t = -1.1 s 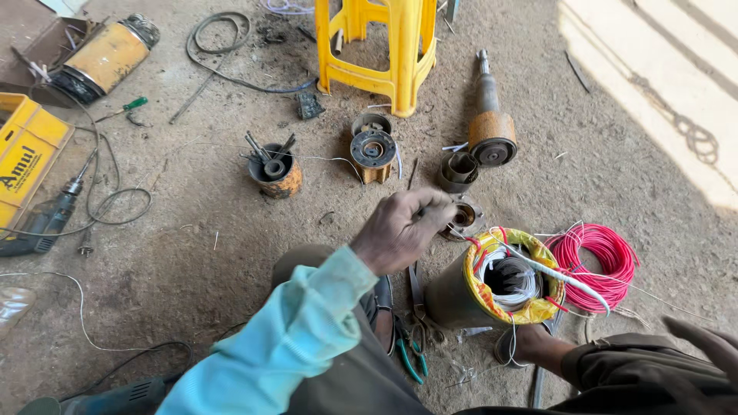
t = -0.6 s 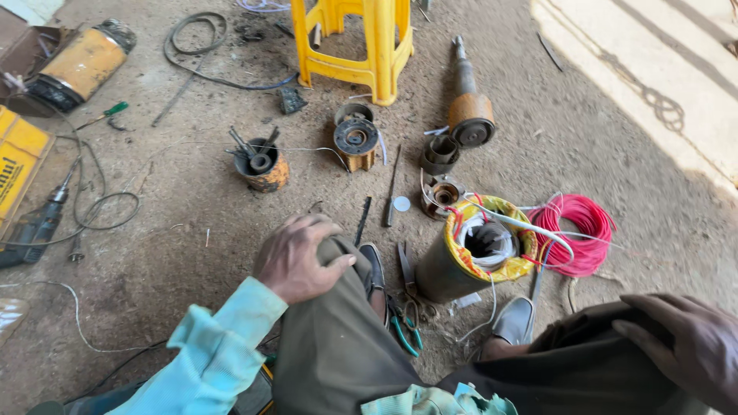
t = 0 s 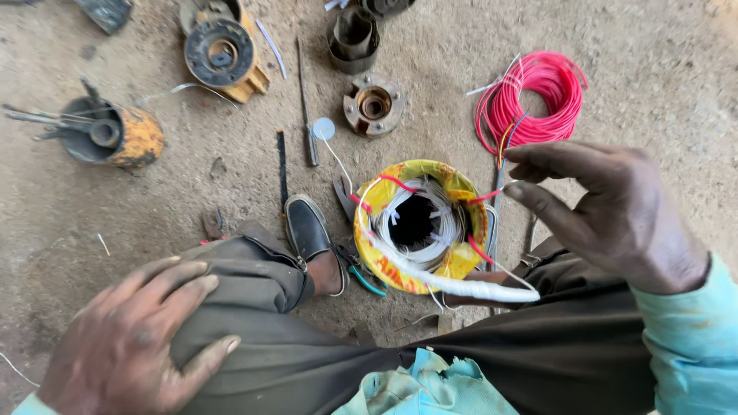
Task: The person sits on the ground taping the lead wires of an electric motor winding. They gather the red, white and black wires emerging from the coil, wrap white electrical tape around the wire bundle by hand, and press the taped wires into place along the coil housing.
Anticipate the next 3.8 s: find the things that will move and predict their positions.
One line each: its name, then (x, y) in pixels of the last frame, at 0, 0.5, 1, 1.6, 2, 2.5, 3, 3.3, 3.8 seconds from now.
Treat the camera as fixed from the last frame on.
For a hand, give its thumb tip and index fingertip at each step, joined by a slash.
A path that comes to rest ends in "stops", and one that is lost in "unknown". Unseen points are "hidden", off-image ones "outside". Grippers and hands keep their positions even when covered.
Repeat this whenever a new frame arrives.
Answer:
motor stator housing with yellow-taped rim and lead wires: (419, 228) (421, 229) (433, 249) (434, 236) (428, 236) (410, 218) stops
left hand: (225, 338)/(204, 279) (211, 365)/(198, 317) (212, 381)/(197, 338) (224, 322)/(213, 283) (224, 304)/(217, 273) (214, 288)/(197, 265) (214, 317)/(185, 288) (226, 311)/(199, 273) (221, 311)/(228, 290)
right hand: (513, 196)/(513, 160) (516, 292)/(484, 258) (550, 326)/(495, 282) (510, 272)/(482, 224) (495, 270)/(474, 224) (529, 260)/(501, 211) (588, 331)/(591, 288) (603, 328)/(599, 276) (600, 314)/(573, 291)

